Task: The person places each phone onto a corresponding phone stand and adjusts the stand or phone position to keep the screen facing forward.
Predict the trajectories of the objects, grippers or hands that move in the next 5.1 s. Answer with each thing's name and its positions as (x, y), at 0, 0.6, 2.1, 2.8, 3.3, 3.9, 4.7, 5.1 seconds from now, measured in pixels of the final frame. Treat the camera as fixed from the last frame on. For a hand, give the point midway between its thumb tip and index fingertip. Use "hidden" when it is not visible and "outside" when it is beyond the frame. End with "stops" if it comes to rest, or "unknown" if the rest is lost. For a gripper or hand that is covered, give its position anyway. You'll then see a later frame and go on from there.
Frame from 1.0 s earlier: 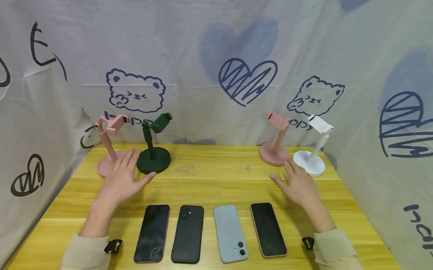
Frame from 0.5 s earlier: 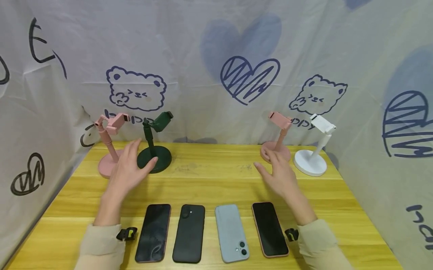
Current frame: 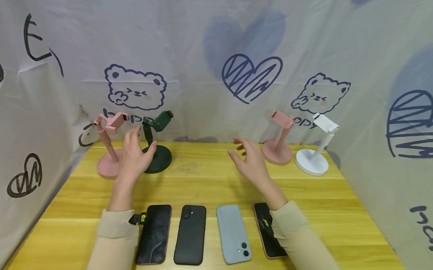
dark green phone stand: (152, 143) (153, 144) (160, 147) (185, 146) (202, 147) stops
left hand: (150, 134) (149, 131) (154, 130) (180, 129) (197, 130) stops
right hand: (228, 144) (191, 119) (178, 123) (198, 127) (214, 130) stops

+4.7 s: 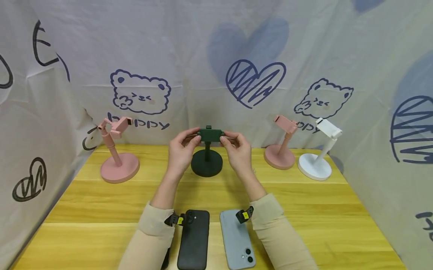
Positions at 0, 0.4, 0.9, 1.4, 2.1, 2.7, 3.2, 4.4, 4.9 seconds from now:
dark green phone stand: (208, 151) (210, 151) (215, 154) (223, 151) stops
purple-edged phone with black screen: (166, 258) (166, 258) (166, 258) (166, 258) (166, 258) (166, 258) (172, 245) (172, 238) (188, 215)
left hand: (199, 133) (199, 134) (197, 133) (190, 148) (184, 178) (171, 205) (172, 215) (172, 206) (180, 187)

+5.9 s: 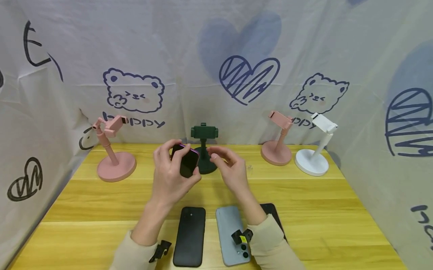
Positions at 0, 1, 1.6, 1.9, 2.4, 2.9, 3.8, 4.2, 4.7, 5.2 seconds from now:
purple-edged phone with black screen: (183, 164) (198, 164) (200, 165) (202, 161) (206, 161) (206, 159) (209, 152) (215, 148) (227, 142) (233, 139)
left hand: (193, 156) (207, 159) (192, 146) (188, 149) (194, 160) (194, 159) (197, 155) (201, 150) (186, 127) (195, 129)
right hand: (210, 151) (209, 155) (216, 151) (222, 149) (227, 146) (227, 146) (214, 153) (218, 150) (230, 145) (236, 143)

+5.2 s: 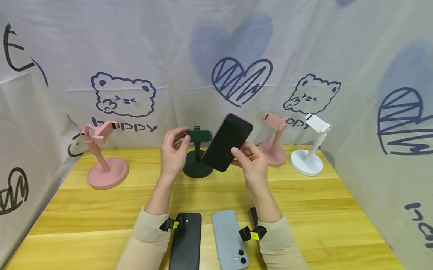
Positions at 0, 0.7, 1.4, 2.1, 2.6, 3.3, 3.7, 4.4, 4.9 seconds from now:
purple-edged phone with black screen: (227, 143) (223, 128) (210, 105) (205, 111) (206, 112) (205, 112) (205, 112) (201, 114) (198, 116)
right hand: (230, 146) (226, 133) (214, 110) (210, 114) (207, 116) (208, 117) (207, 117) (205, 117) (201, 117)

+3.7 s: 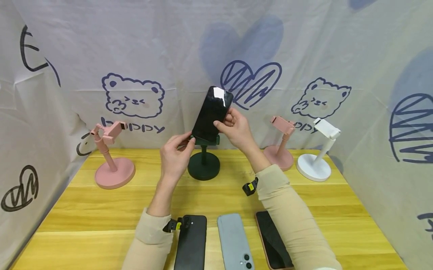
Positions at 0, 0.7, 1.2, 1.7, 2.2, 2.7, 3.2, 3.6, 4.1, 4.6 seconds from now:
purple-edged phone with black screen: (212, 114) (208, 116) (206, 118) (205, 118) (205, 118) (206, 118) (206, 120) (206, 121) (206, 122) (205, 124)
right hand: (215, 119) (213, 119) (209, 119) (212, 113) (214, 108) (214, 111) (214, 113) (214, 115) stops

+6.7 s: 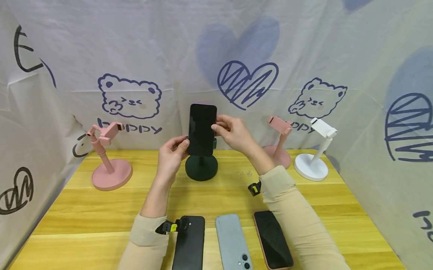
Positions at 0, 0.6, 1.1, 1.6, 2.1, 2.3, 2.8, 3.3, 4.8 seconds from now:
left hand: (188, 139) (188, 139) (188, 139) (188, 139) (189, 138) (189, 137) (189, 137) (189, 137) (93, 135)
right hand: (211, 124) (210, 128) (210, 132) (209, 133) (210, 132) (211, 127) (215, 130) (219, 138) (214, 141)

